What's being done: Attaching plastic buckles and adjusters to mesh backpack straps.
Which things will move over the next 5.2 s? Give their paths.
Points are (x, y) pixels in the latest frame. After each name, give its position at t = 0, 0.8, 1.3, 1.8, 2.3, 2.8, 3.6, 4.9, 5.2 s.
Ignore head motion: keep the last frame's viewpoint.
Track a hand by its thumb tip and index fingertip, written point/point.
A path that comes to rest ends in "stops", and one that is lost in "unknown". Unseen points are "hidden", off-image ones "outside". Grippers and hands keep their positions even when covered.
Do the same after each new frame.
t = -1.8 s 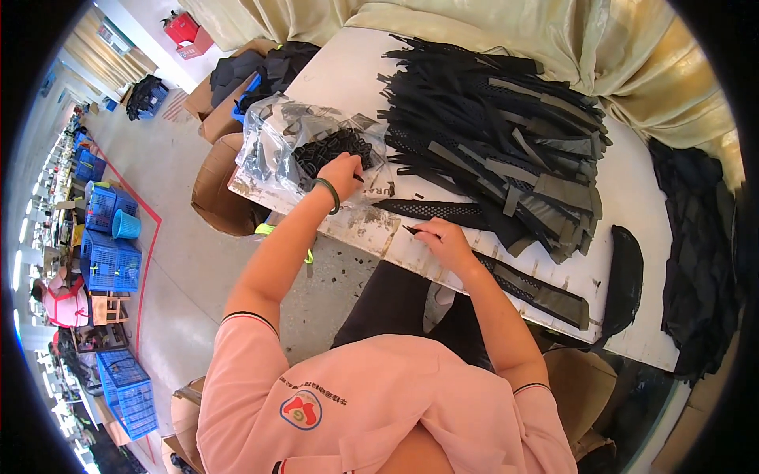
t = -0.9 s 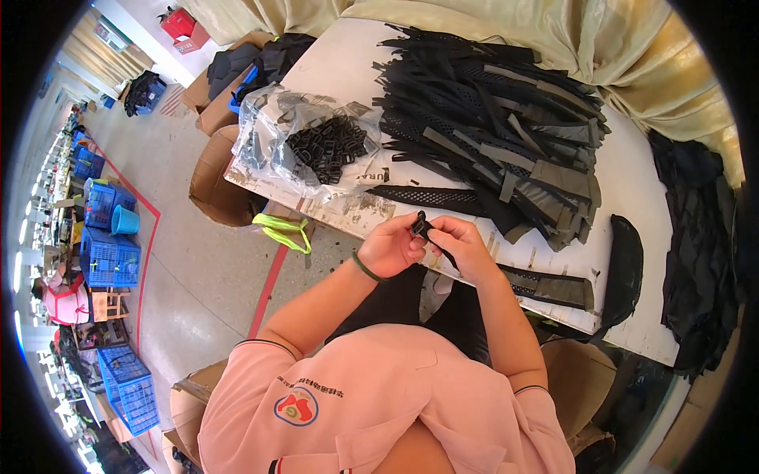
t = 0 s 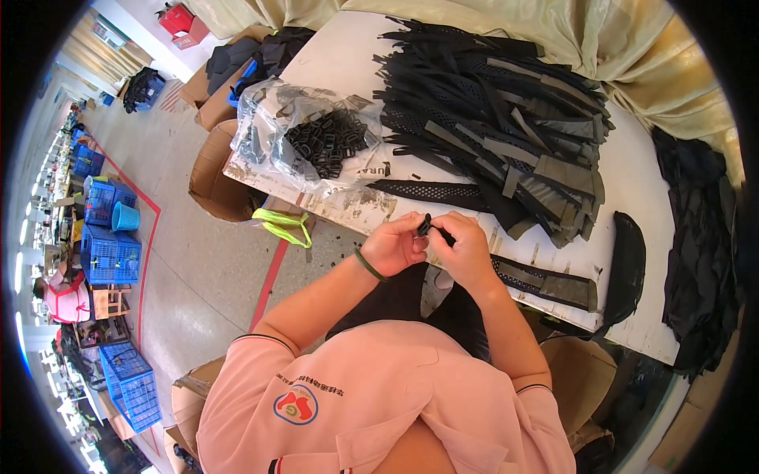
black and gray mesh backpack strap: (512, 273) (512, 276) (516, 278) (513, 267) (509, 267) (508, 261) (510, 257) (525, 267) (490, 297)
black plastic buckle: (425, 225) (422, 223) (425, 226) (428, 223) (429, 220) (434, 223) (444, 242) (438, 257) (364, 271)
left hand: (417, 214)/(420, 224) (417, 212)/(423, 221) (419, 214)/(421, 223) (425, 212)/(424, 217) (424, 209)/(422, 215) (428, 213)/(424, 216) (434, 251)/(438, 245) (434, 273)/(433, 254) (363, 271)/(362, 270)
right hand: (435, 235)/(435, 229) (433, 236)/(431, 230) (435, 240)/(433, 232) (440, 231)/(439, 226) (434, 238)/(434, 228) (433, 242)/(442, 247) (441, 252)/(448, 262) (445, 235)/(445, 236) (518, 181)/(528, 159)

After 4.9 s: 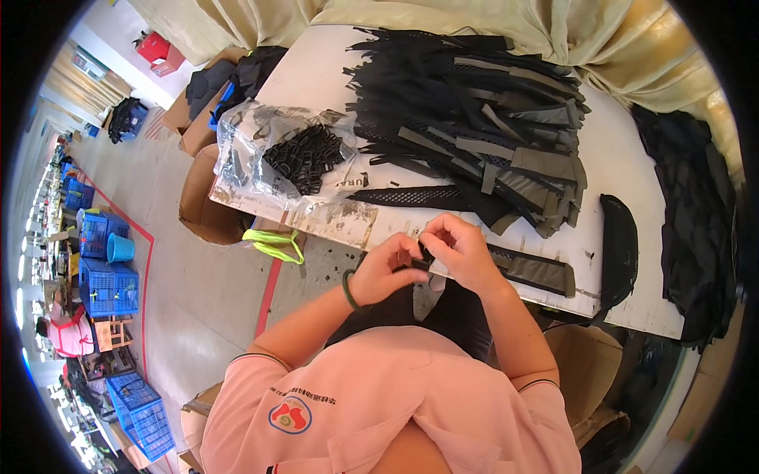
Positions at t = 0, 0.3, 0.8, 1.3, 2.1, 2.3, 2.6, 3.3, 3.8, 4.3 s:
black and gray mesh backpack strap: (504, 262) (480, 295) (441, 320) stops
black and gray mesh backpack strap: hidden hidden (469, 220) (471, 243) (476, 248) (481, 248) (489, 249) (496, 267) stops
black plastic buckle: (421, 261) (354, 281) hidden hidden hidden hidden hidden hidden hidden hidden
black plastic buckle: hidden hidden hidden hidden (314, 178) (320, 177) (329, 174) (389, 217) (394, 218) (398, 218)
left hand: (420, 277)/(416, 259) (353, 281)/(352, 281) (409, 201)/(432, 202) (363, 216)/(361, 210) (321, 185)/(312, 172) (322, 187)/(317, 176) (333, 182)/(332, 173) (386, 225)/(385, 211) (383, 227)/(387, 215) (389, 229)/(391, 221)
right hand: (425, 239)/(426, 239) (496, 177)/(503, 153) (488, 235)/(486, 226) (508, 266)/(509, 262) (387, 229)/(383, 222) (386, 222)/(385, 215) (387, 222)/(386, 216) (401, 225)/(396, 228) (403, 224)/(397, 228) (406, 223)/(400, 222)

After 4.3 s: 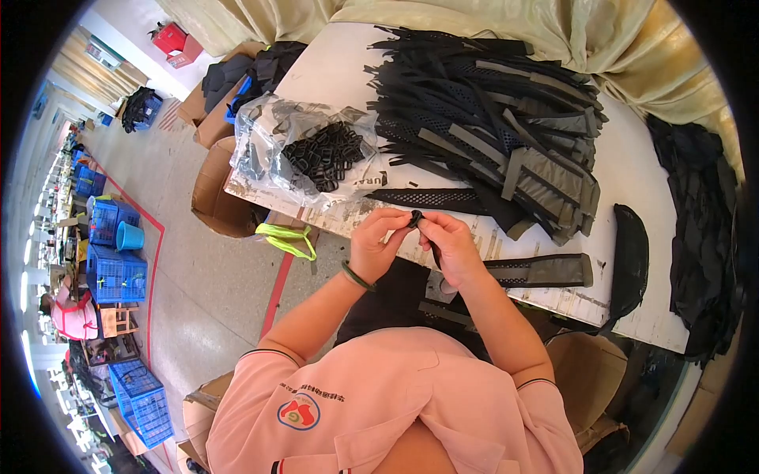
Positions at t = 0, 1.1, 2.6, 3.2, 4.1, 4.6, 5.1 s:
black and gray mesh backpack strap: (508, 273) (475, 310) (487, 288) (470, 302) stops
black and gray mesh strap with cross band: (504, 164) (504, 164) (504, 164) (487, 165) (522, 268) (542, 284) (536, 292)
black plastic buckle: (415, 218) (435, 229) (368, 265) hidden hidden hidden hidden
left hand: (406, 228)/(409, 220) (433, 223)/(431, 226) (373, 279)/(369, 265) (442, 197)/(466, 206) (387, 225)/(389, 224) (344, 177)/(341, 168) (346, 175)/(339, 166)
right hand: (424, 223)/(417, 222) (439, 247)/(438, 242) (522, 190)/(532, 170) (488, 174)/(497, 163) (463, 248)/(468, 232) (499, 208)/(491, 204) (454, 230)/(448, 227)

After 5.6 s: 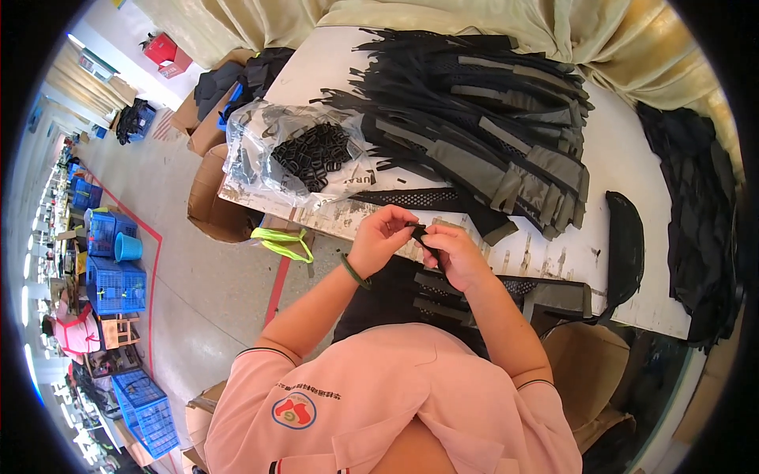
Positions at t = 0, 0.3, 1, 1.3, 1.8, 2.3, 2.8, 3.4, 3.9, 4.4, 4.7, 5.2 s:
black and gray mesh strap with cross band: (519, 288) (514, 287) (511, 288) (511, 282) (498, 301) (499, 302) (471, 316) (445, 310) stops
black and gray mesh backpack strap: hidden hidden hidden hidden hidden (459, 162) (459, 162) (465, 164) (491, 246) (494, 265) (499, 266) (510, 271)
black plastic buckle: (416, 229) (420, 226) (424, 232) (419, 233) (420, 240) (431, 239) (420, 264) hidden hidden hidden hidden hidden
black plastic buckle: hidden hidden hidden hidden hidden hidden hidden hidden hidden hidden (325, 177) (354, 174)
left hand: (412, 231)/(413, 221) (413, 237)/(413, 223) (410, 238)/(416, 232) (406, 228)/(411, 220) (414, 232)/(411, 233) (421, 254)/(420, 240) (418, 282)/(417, 266) (397, 228)/(413, 231) (409, 200)/(407, 196) (412, 246)/(414, 244) (325, 187)/(319, 180) (354, 178)/(353, 176)
right hand: (427, 237)/(423, 242) (431, 233)/(424, 236) (429, 237)/(427, 234) (421, 254)/(421, 247) (424, 257)/(430, 243) (425, 249)/(441, 240) (423, 245)/(424, 248) (483, 194)/(486, 184) (564, 294)/(568, 286) (397, 225)/(400, 215) (412, 220)/(411, 212) (416, 220)/(413, 221)

